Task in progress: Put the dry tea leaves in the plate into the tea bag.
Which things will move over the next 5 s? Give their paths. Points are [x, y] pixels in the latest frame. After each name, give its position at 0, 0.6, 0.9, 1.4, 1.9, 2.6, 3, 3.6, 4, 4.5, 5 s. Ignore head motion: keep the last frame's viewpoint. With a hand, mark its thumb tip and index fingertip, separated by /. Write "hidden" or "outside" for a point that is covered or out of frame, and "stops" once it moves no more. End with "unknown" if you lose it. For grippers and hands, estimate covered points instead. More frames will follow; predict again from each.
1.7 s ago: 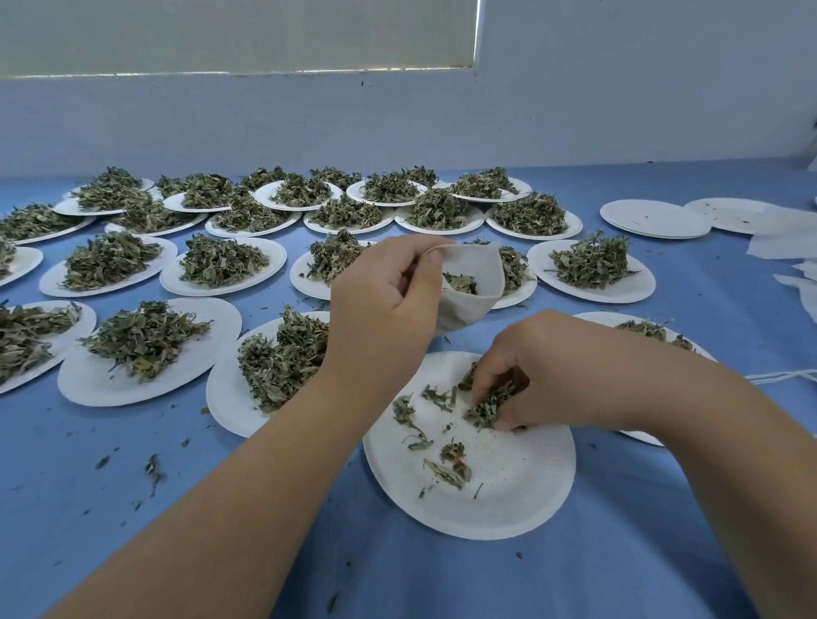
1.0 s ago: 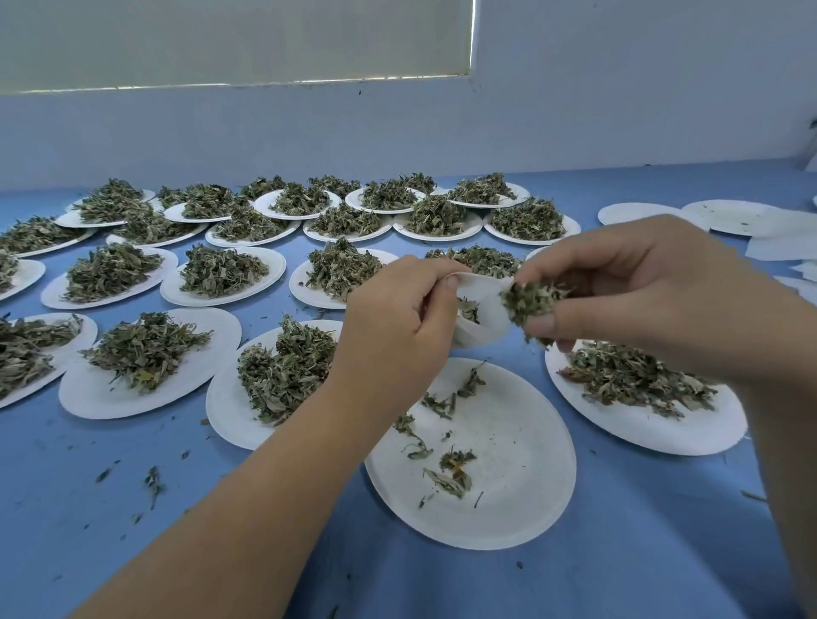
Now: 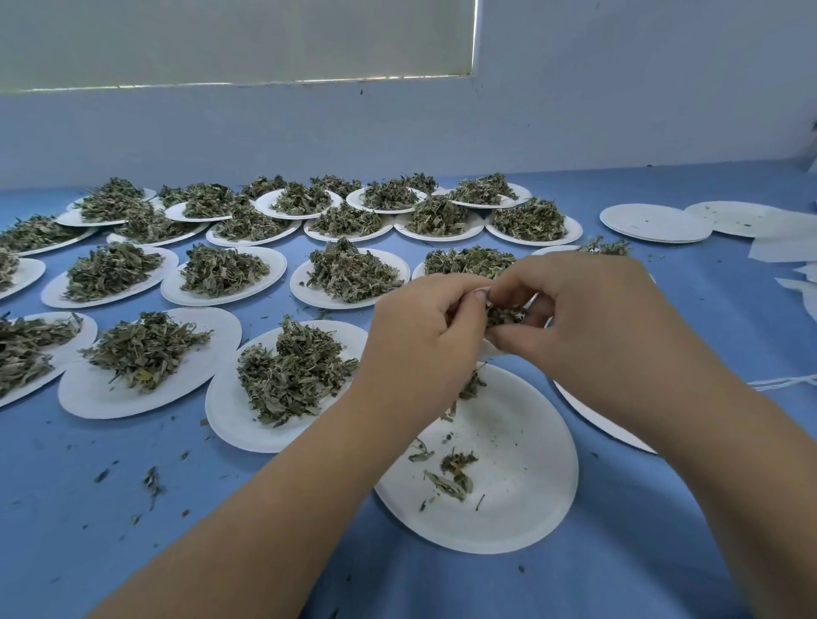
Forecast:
white tea bag: [490, 332] [489, 333] [481, 317] [486, 318] [431, 293] [441, 300] stops
pinch of dry tea leaves: [506, 314] [491, 311] [481, 308] hidden hidden hidden hidden hidden hidden hidden hidden
left hand: [471, 291]/[508, 293] [470, 290]/[510, 296] [462, 277]/[498, 279] [465, 279]/[505, 279] [394, 244]/[424, 235] [406, 250]/[439, 243] [409, 252]/[442, 246] [405, 249]/[435, 243] stops
right hand: [480, 328]/[479, 310] [491, 314]/[485, 307] [498, 300]/[478, 302] [510, 339]/[486, 356] [513, 323]/[487, 346] [475, 383]/[452, 393] [468, 382]/[460, 393] [442, 388]/[426, 395] [435, 416]/[374, 415] [468, 383]/[425, 389] [446, 412]/[399, 424]

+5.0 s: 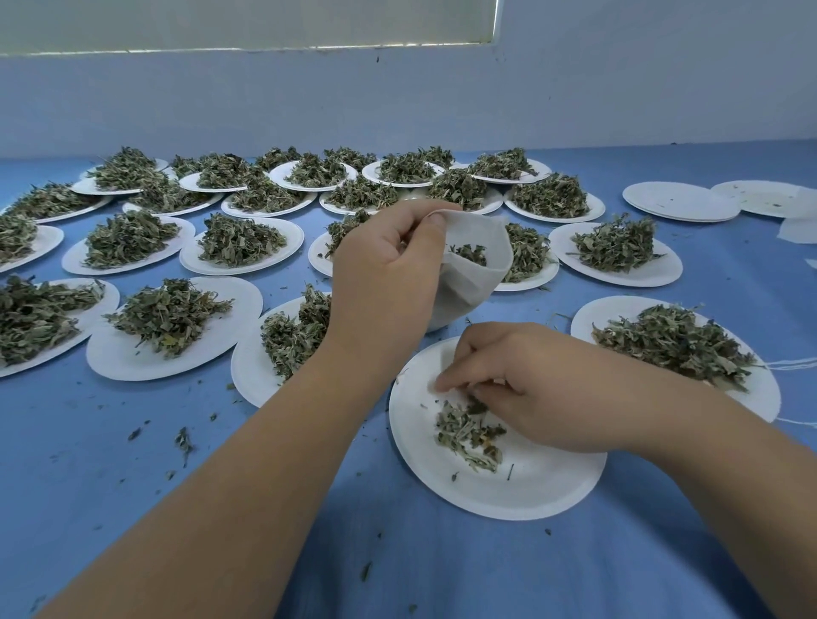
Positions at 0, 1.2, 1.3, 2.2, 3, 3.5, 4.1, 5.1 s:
white tea bag: [470, 268] [467, 269] [469, 269] [473, 271] [479, 271] [485, 271] [507, 284] [513, 300]
pinch of dry tea leaves: [470, 434] [491, 449] [494, 451] [493, 438] [489, 435] [486, 438] [565, 272] [521, 299]
left hand: [433, 212]/[466, 209] [429, 215]/[461, 212] [430, 216]/[463, 212] [437, 219]/[470, 213] [440, 222]/[473, 217] [446, 224]/[481, 220] [471, 238]/[502, 236] [489, 259]/[526, 261]
right hand: [471, 382]/[424, 393] [494, 418]/[420, 428] [501, 419]/[438, 441] [447, 487]/[453, 423] [457, 446]/[438, 411] [461, 435]/[448, 443] [554, 288]/[554, 275] [523, 291]/[506, 301]

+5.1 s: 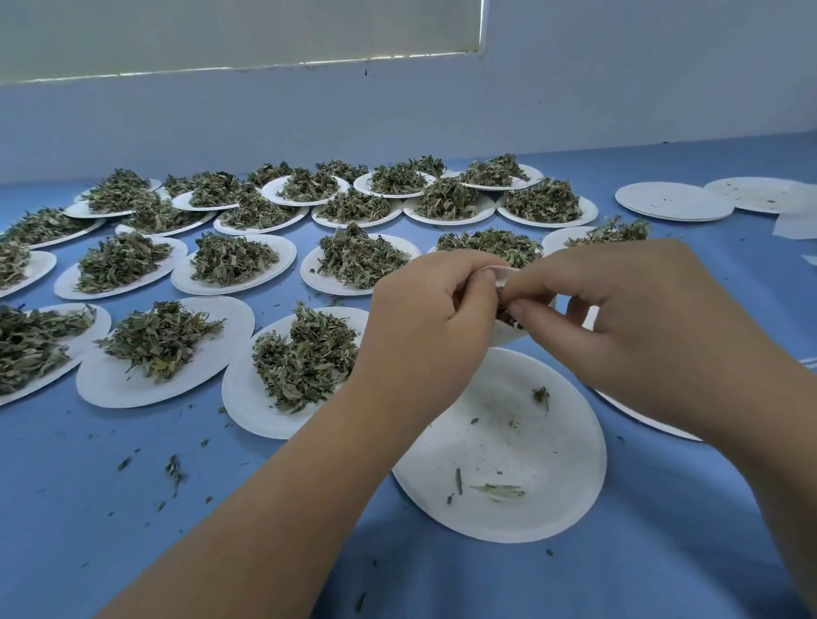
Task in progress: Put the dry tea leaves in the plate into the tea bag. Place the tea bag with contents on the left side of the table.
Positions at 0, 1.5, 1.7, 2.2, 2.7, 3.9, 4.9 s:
white tea bag: [504, 313] [497, 296] [497, 296] [497, 299] [499, 299] [509, 306] [544, 330]
left hand: [478, 271]/[515, 273] [448, 252]/[479, 250] [448, 251]/[479, 251] [452, 255]/[484, 252] [452, 257]/[487, 252] [480, 267]/[515, 270] [514, 285]/[558, 282]
right hand: [513, 304]/[496, 315] [545, 416]/[553, 424] [529, 450]/[517, 448] [492, 491]/[486, 483] [496, 486]/[496, 478] [488, 328]/[475, 284] [516, 308]/[513, 303]

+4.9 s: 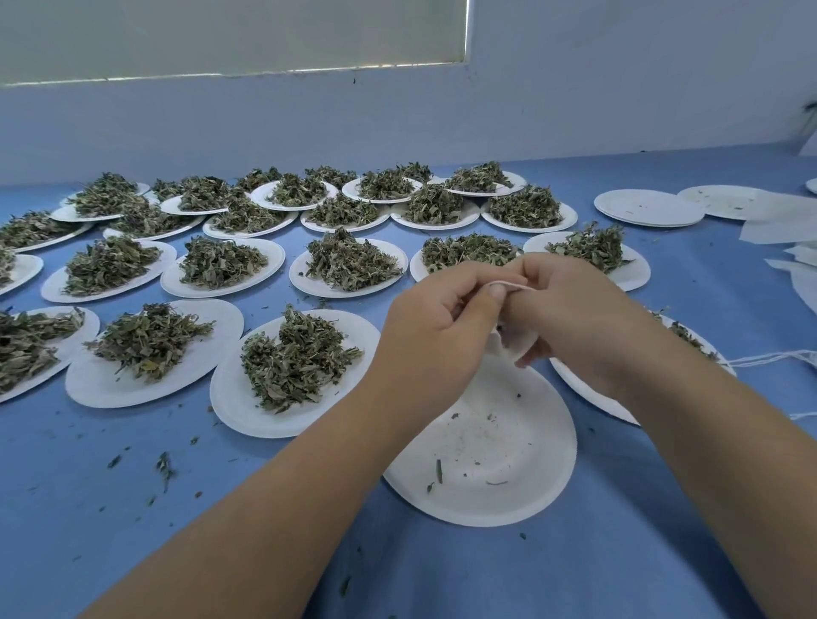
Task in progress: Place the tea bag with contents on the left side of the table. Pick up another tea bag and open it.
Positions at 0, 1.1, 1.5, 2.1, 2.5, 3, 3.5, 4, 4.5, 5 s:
white tea bag: [511, 325] [471, 264] [460, 192] outside outside outside outside hidden hidden hidden
white paper plate: [479, 438] [479, 438] [479, 438] [479, 438] [479, 438] [479, 438] [479, 438] [479, 438] [479, 438] [531, 344]
left hand: [490, 286]/[530, 283] [440, 244]/[476, 230] [384, 206]/[420, 173] outside outside outside outside [336, 333]/[371, 349] [425, 390]/[381, 411] [451, 341]/[429, 341]
right hand: [494, 308]/[490, 304] [484, 258]/[475, 226] [438, 296]/[440, 249] outside outside outside outside [343, 316]/[343, 341] [549, 395]/[578, 396] [615, 334]/[633, 331]

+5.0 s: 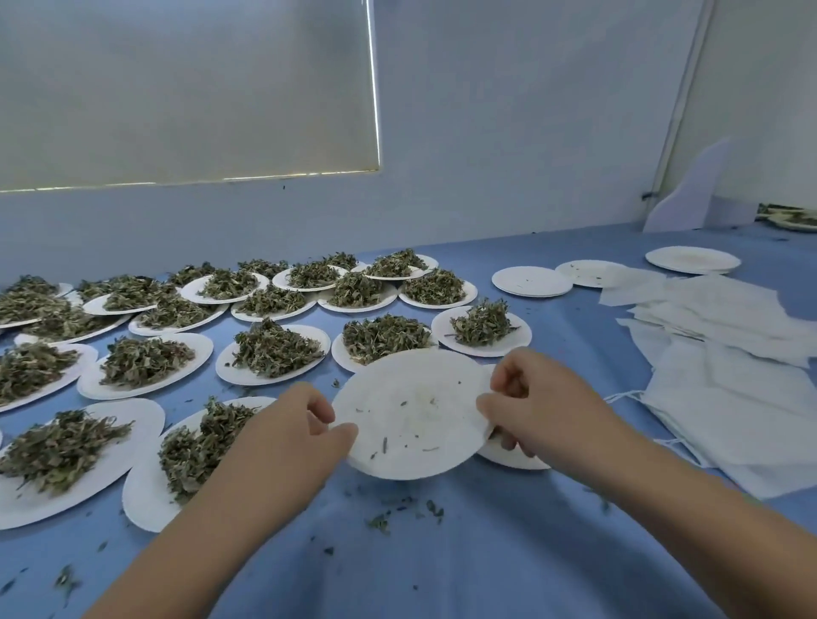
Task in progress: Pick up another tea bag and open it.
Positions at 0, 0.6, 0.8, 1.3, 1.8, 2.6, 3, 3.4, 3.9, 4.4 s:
white paper plate: [414, 413] [554, 290] [544, 273] [536, 276] stops
white tea bag: [709, 383] [709, 383] [709, 383] [709, 383] [709, 383] [696, 371] [663, 369] [646, 372] [636, 376] [607, 367]
paper plate heaped with tea leaves: [523, 440] [523, 440] [523, 440] [523, 440] [523, 440] [523, 440] [523, 440] [519, 414] [493, 427] [451, 512]
left hand: [351, 418]/[333, 420] [427, 330]/[431, 371] [426, 330]/[430, 372] [435, 342]/[430, 378] [435, 364]/[419, 396] [467, 425]/[423, 422] [433, 409]/[426, 427] [455, 397]/[438, 404] [419, 402]/[413, 408] [373, 465]/[373, 465]
right hand: [479, 397]/[490, 393] [598, 303]/[594, 293] [579, 288]/[580, 279] [575, 289]/[573, 292] [660, 358]/[688, 371] [679, 355]/[692, 367] [654, 340]/[657, 355] [634, 359]/[649, 382] [632, 361]/[640, 381] [594, 363]/[592, 365]

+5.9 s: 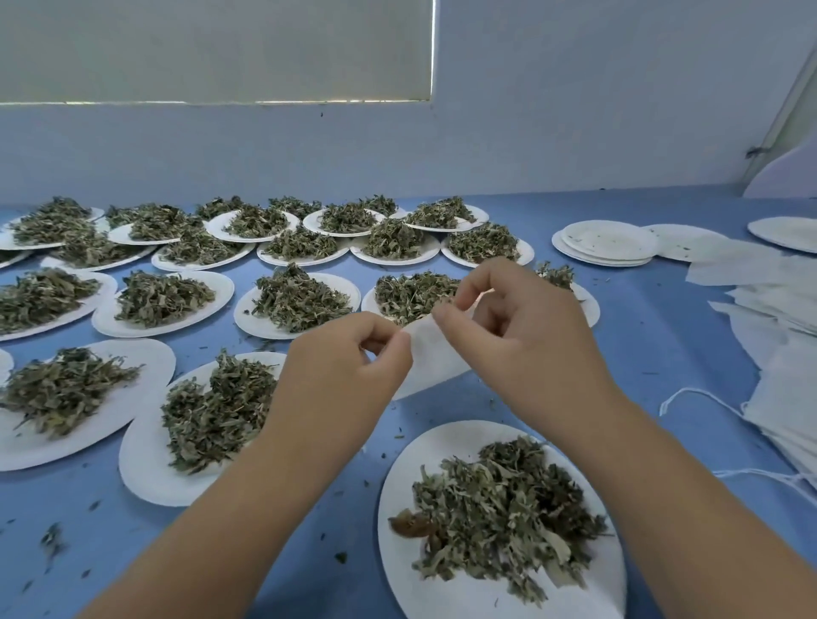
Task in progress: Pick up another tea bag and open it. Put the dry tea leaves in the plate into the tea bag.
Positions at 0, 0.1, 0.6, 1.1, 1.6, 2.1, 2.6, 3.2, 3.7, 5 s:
white tea bag: [431, 354] [429, 353] [427, 347] [400, 360] [406, 336] [396, 327] [390, 326] [412, 319] [429, 349] [415, 353]
paper plate heaped with tea leaves: [502, 526] [502, 526] [502, 526] [502, 526] [500, 531] [486, 495] [470, 461] stops
left hand: [405, 333]/[410, 359] [417, 335]/[416, 362] [414, 338]/[410, 355] [371, 325]/[374, 338] [360, 314]/[360, 333] [348, 319]/[353, 329] [338, 312]/[343, 323] [368, 302]/[363, 315] [397, 335]/[390, 347] [380, 328]/[390, 326]
right hand: [433, 306]/[458, 312] [420, 321]/[445, 319] [448, 337]/[454, 311] [418, 377]/[421, 349] [476, 415]/[505, 425] [474, 394]/[493, 403] [459, 363]/[466, 366] [466, 489]/[437, 391] [457, 464]/[434, 437] [448, 431]/[420, 400]

